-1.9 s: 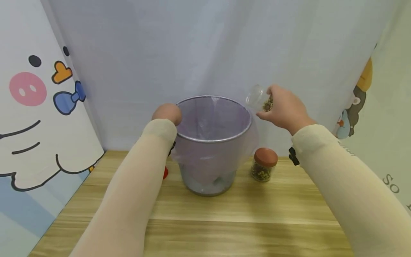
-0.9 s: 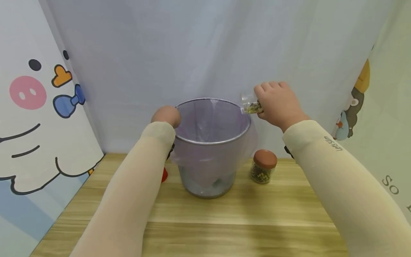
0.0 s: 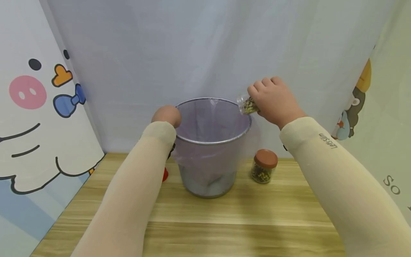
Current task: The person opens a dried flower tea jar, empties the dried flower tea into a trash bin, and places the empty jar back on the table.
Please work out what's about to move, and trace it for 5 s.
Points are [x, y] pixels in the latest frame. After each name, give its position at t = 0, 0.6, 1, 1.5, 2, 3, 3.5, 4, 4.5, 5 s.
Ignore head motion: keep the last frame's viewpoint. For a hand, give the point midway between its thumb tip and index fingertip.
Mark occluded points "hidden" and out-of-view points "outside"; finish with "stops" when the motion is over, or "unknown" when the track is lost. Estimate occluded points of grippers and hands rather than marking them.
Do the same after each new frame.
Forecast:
tall clear jar: [252, 103] [251, 101] [251, 101] [250, 101] [248, 100] [242, 105] stops
right hand: [253, 104] [253, 100] [253, 97] [254, 94] [252, 91] [241, 94] unknown

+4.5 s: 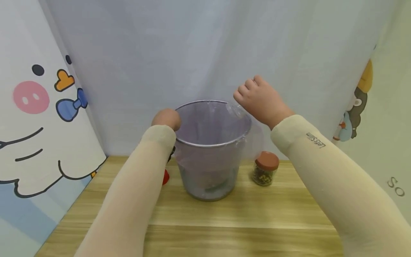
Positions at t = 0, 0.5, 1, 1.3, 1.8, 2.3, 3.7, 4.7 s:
tall clear jar: [241, 107] [243, 107] [253, 100] [260, 99] [281, 98] [296, 104] [302, 143] [295, 160]
right hand: [243, 98] [244, 102] [251, 103] [257, 104] [270, 105] [280, 106] [288, 137] [285, 152]

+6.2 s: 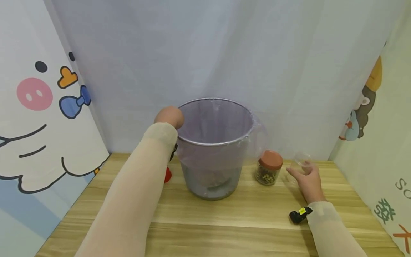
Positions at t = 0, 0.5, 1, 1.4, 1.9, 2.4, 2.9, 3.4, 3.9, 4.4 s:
right hand: [290, 161] [303, 157] [312, 151] [299, 148] [280, 152] [270, 154] [267, 155] [263, 158] stops

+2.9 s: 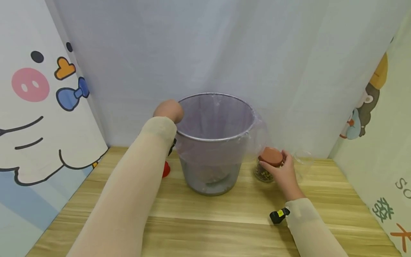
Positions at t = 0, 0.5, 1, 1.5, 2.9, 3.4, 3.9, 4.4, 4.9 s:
short wide jar of dried flower tea: [267, 169] [267, 170] [267, 170] [267, 169] [270, 170] [271, 170] [270, 167] [271, 159] [274, 159]
terracotta jar lid: [271, 156] [271, 157] [271, 157] [270, 157] [275, 158] [276, 157] [274, 155] [274, 148] [277, 147]
left hand: [175, 115] [176, 117] [175, 116] [176, 116] [176, 115] [177, 115] [179, 113] [179, 107] [178, 107]

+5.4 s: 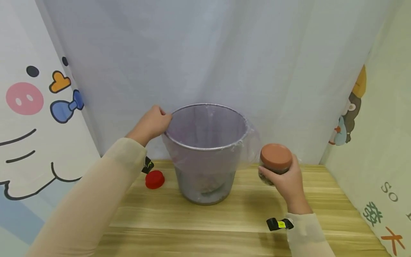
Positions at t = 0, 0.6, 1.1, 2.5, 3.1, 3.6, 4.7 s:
short wide jar of dried flower tea: [273, 169] [278, 168] [267, 174] [237, 187] [214, 206] [214, 218] [215, 223]
terracotta jar lid: [276, 156] [281, 154] [270, 158] [234, 178] [209, 199] [204, 216] [197, 223]
left hand: [166, 117] [160, 119] [160, 128] [176, 169] [196, 186] [209, 209] [205, 214]
right hand: [264, 156] [268, 154] [256, 159] [223, 179] [201, 200] [194, 211] [194, 219]

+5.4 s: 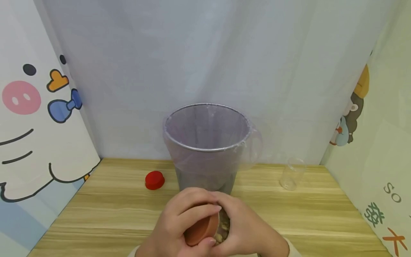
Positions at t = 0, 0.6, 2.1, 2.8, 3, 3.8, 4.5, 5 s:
short wide jar of dried flower tea: [218, 225] [218, 214] [222, 226] [220, 217] [219, 213] [222, 220] [218, 210] [218, 208]
terracotta jar lid: [201, 226] [202, 213] [205, 225] [204, 215] [202, 209] [205, 217] [197, 206] [193, 204]
left hand: [212, 215] [212, 201] [216, 217] [216, 202] [213, 196] [218, 210] [208, 194] [205, 193]
right hand: [197, 216] [200, 209] [202, 220] [200, 211] [199, 209] [203, 215] [200, 207] [203, 206]

